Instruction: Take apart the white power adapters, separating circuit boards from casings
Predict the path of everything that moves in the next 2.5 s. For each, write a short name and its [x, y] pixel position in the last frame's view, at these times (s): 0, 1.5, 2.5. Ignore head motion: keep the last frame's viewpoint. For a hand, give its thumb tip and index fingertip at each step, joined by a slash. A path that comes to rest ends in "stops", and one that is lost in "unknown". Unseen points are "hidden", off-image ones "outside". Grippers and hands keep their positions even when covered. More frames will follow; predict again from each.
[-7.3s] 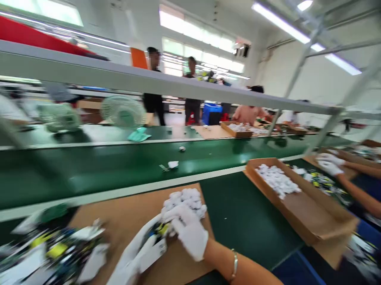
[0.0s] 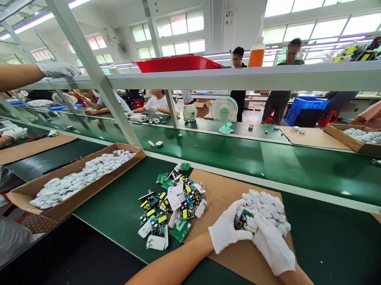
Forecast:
left hand: [259, 238]/[255, 207] [252, 234]/[251, 223] [248, 220]/[250, 213]

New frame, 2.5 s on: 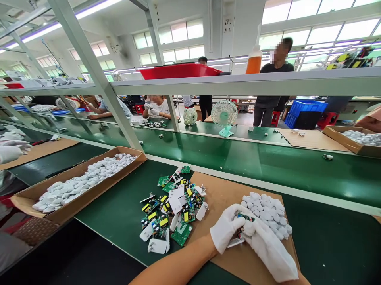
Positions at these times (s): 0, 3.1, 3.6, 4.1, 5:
circuit board with white cover: [241, 226] [225, 201] [226, 203] [223, 200] [242, 212]
left hand: [249, 223]/[251, 215] [219, 192]/[224, 201] [222, 194]/[227, 204] [218, 192]/[225, 195] [241, 214]/[243, 202]

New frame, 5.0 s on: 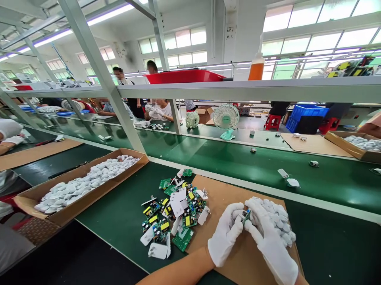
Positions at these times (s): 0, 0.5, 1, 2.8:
circuit board with white cover: [245, 217] [247, 225] [246, 227] [250, 237]
left hand: [244, 220]/[246, 207] [243, 219]/[251, 220] [239, 211]/[256, 222] [243, 213]/[265, 232]
right hand: [247, 221]/[247, 203] [244, 221]/[236, 211] unknown

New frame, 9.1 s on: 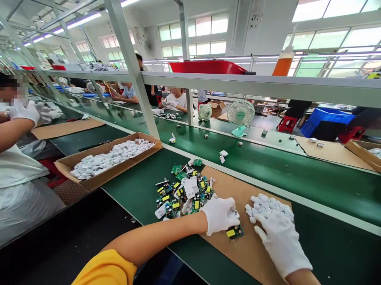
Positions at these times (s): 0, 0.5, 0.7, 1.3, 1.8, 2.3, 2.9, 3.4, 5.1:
circuit board with white cover: [234, 231] [235, 230] [237, 227] [245, 212] [245, 212] [248, 218] [248, 218] [247, 217] [249, 226]
left hand: [238, 220]/[233, 210] [228, 231]/[240, 229] [232, 228]/[240, 219] [252, 210]/[244, 209] [254, 219]/[245, 214] [259, 222]/[248, 219] [257, 221]/[248, 219] [252, 219]/[247, 218] [259, 246]/[258, 212]
right hand: [259, 223]/[254, 214] [260, 212]/[254, 206] [269, 210]/[257, 210] [268, 213]/[265, 207] [265, 219]/[262, 210] [259, 223]/[258, 217] [257, 219]/[255, 209] [255, 222]/[252, 213] [255, 222]/[246, 215]

